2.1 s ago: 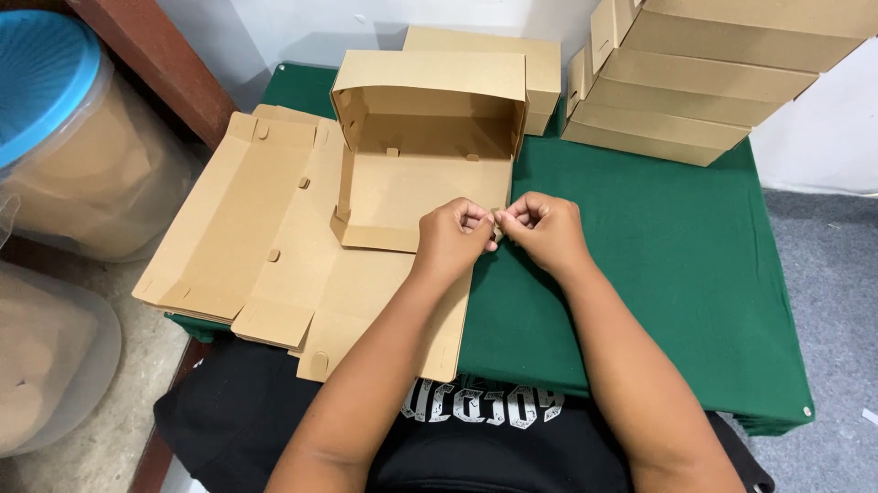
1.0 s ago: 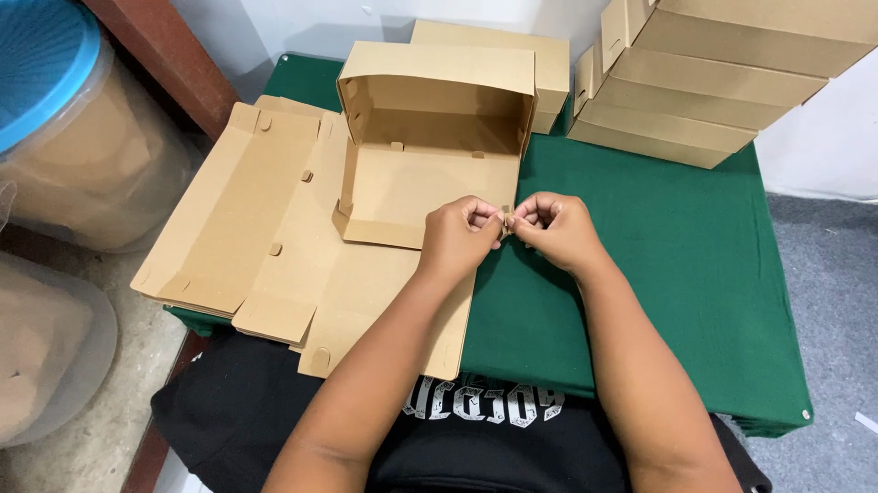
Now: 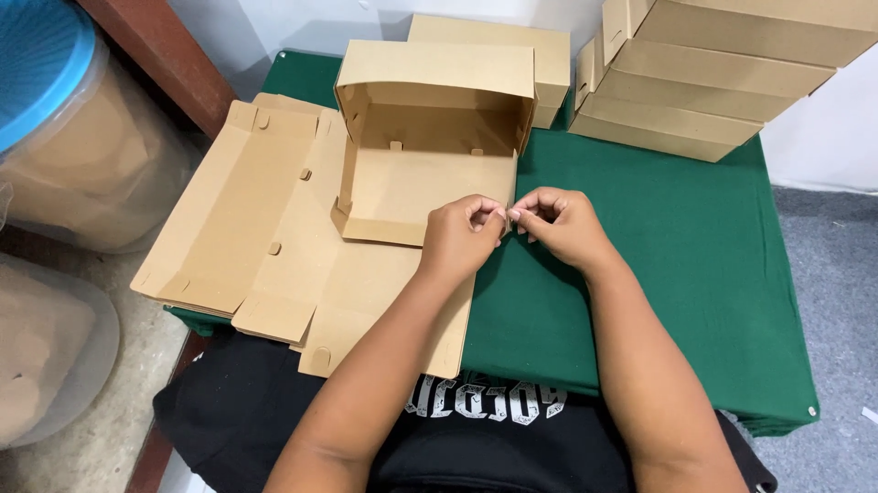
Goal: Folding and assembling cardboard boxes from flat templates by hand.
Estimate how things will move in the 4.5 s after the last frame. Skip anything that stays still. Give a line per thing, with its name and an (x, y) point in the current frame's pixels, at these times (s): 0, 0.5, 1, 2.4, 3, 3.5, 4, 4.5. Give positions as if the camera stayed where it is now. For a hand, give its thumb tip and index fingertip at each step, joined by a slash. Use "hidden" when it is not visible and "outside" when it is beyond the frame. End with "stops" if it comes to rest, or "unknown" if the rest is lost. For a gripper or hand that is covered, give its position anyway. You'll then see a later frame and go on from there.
brown cardboard box with hinged lid: (432, 147) (435, 142) (453, 115) (486, 134) (413, 86) (471, 86) (384, 147) (353, 178)
left hand: (494, 218)/(501, 212) (505, 217)/(506, 209) (571, 162)/(559, 133) (496, 174)/(479, 139) (418, 142)/(394, 130) (498, 168)/(485, 151) (525, 166)/(511, 179) (536, 162)/(502, 153)
right hand: (515, 214)/(512, 213) (540, 196)/(530, 167) (503, 240)/(501, 217) (543, 199)/(548, 156) (548, 196)/(555, 128) (562, 176)/(584, 128) (526, 192)/(517, 174) (504, 221)/(526, 165)

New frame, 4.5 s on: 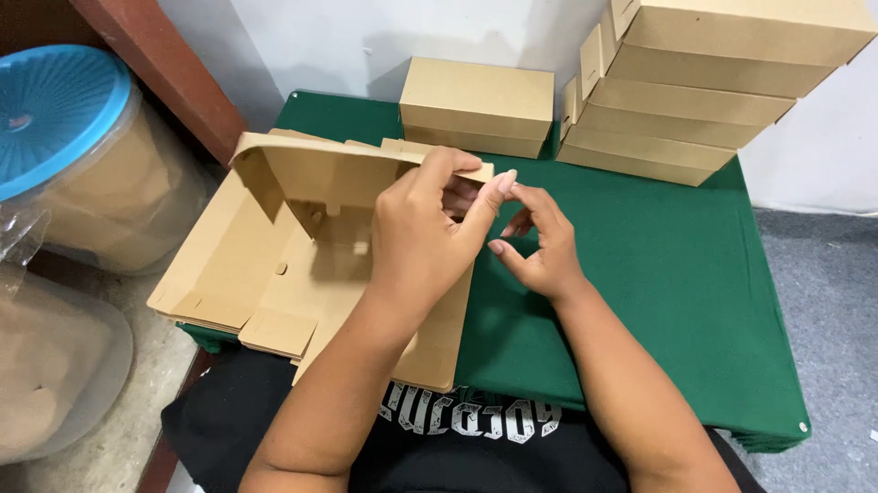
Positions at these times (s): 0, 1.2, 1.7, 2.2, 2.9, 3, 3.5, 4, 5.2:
brown cardboard box with hinged lid: (350, 199) (456, 105) (461, 116) (485, 109) (467, 104) (465, 103) (494, 105) (498, 105) (493, 112)
left hand: (508, 184)/(479, 177) (502, 201)/(500, 193) (519, 226)/(502, 214) (500, 202)/(465, 174) (497, 200)/(486, 192) (496, 198)/(487, 195) (500, 192)/(487, 193) (500, 194)/(492, 190) (504, 207)/(496, 201)
right hand: (491, 240)/(509, 189) (509, 199)/(550, 157) (512, 211)/(544, 168) (553, 193)/(548, 175) (533, 192)/(537, 186) (530, 196)/(534, 191) (540, 211)/(537, 209) (525, 208)/(527, 207) (501, 216)/(541, 192)

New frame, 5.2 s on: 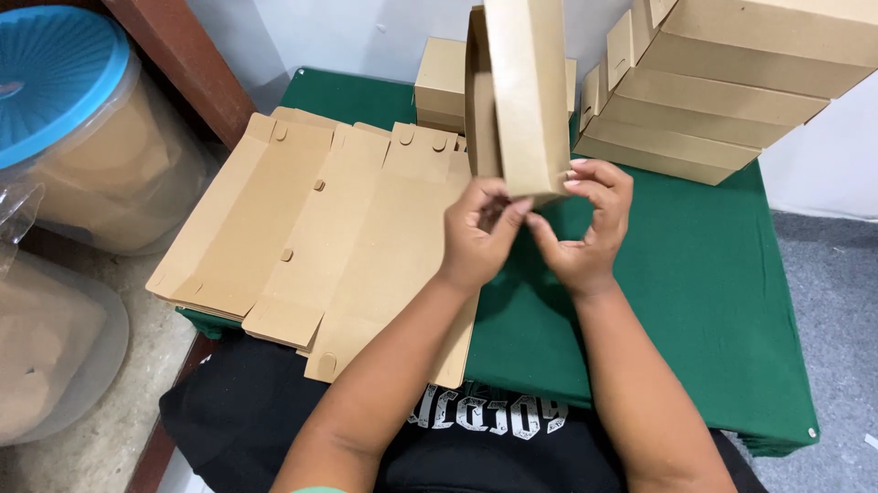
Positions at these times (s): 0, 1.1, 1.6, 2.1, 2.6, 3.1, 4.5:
brown cardboard box with hinged lid: (521, 99) (500, 160) (520, 203) (558, 146) (555, 161) (538, 160) (574, 212)
left hand: (526, 201)/(517, 194) (369, 136)/(379, 118) (383, 136)/(391, 106) (470, 181)/(471, 169) (450, 160)/(444, 120) (471, 175)/(445, 132) (532, 316)/(548, 188)
right hand: (525, 210)/(569, 186) (627, 193)/(635, 132) (611, 192)/(633, 140) (635, 186)/(696, 152) (633, 184)/(661, 149) (657, 176)/(643, 159) (615, 185)/(635, 156)

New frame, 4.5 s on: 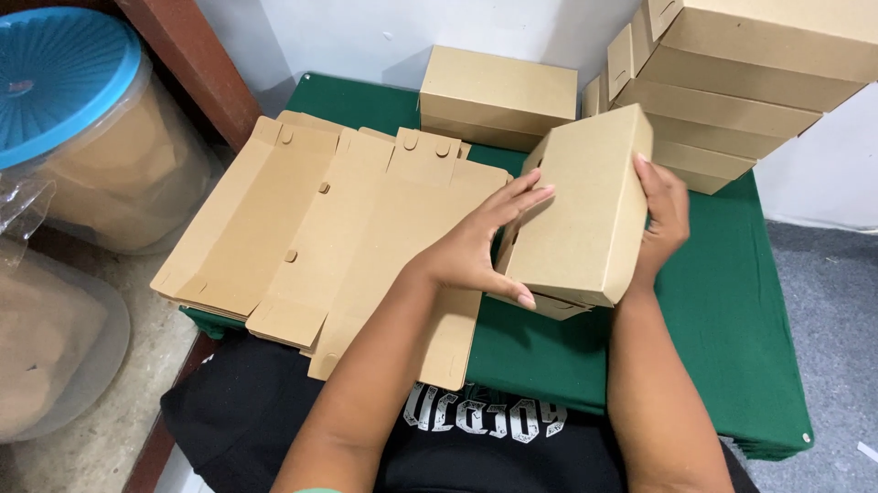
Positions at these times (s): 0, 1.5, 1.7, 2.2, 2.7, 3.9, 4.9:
brown cardboard box with hinged lid: (576, 212) (546, 206) (545, 204) (538, 180) (535, 172) (527, 161) (511, 162)
left hand: (535, 312)/(552, 188) (458, 162)/(458, 157) (450, 172)/(440, 163) (418, 149)/(423, 146) (419, 155)/(426, 142) (445, 166)/(418, 141) (438, 157)/(422, 119)
right hand: (617, 187)/(636, 159) (629, 190)/(630, 210) (628, 188)/(629, 204) (637, 182)/(633, 182) (626, 174)/(626, 180) (585, 204)/(621, 153) (593, 198)/(600, 167)

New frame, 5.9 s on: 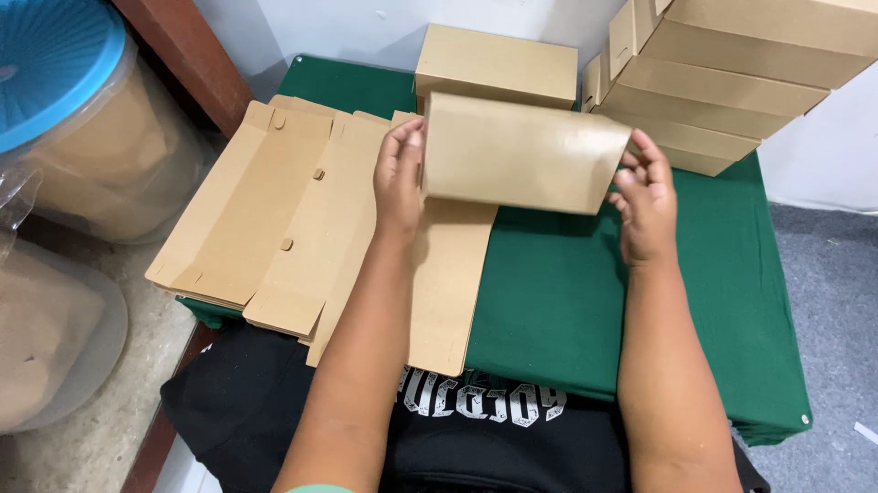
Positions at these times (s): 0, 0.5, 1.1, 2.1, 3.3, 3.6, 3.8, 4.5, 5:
brown cardboard box with hinged lid: (521, 155) (528, 192) (514, 155) (535, 179) (534, 166) (531, 164) (526, 160) (515, 127) (501, 32)
left hand: (419, 136)/(424, 120) (453, 165)/(450, 116) (392, 134)/(404, 115) (482, 167)/(447, 116) (472, 166)/(443, 121) (478, 165)/(448, 120) (479, 175)/(448, 124) (416, 142)/(409, 103) (394, 41)/(367, 26)
right hand: (623, 174)/(638, 134) (645, 173)/(599, 153) (582, 193)/(618, 128) (620, 172)/(630, 131) (601, 175)/(643, 135) (586, 181)/(621, 134) (576, 190)/(604, 143) (565, 183)/(614, 125) (569, 81)/(607, 21)

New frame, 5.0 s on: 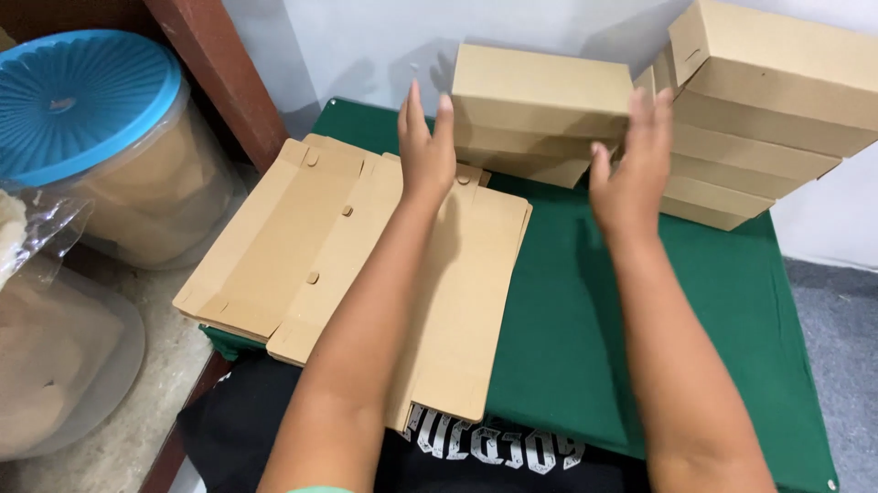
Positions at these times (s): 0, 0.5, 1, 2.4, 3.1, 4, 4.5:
flat cardboard box template: (351, 268) (351, 268) (351, 268) (351, 268) (360, 269) (360, 269) (373, 262)
left hand: (441, 99)/(414, 83) (459, 124)/(428, 115) (481, 143)/(450, 114) (508, 383)/(475, 296) (467, 327)/(481, 314) (505, 252)/(473, 238) (373, 216)/(386, 212)
right hand: (601, 142)/(640, 93) (538, 186)/(533, 163) (570, 209)/(574, 184) (514, 259)/(515, 251) (526, 255)/(523, 245) (493, 269)/(503, 271) (489, 284)/(488, 251)

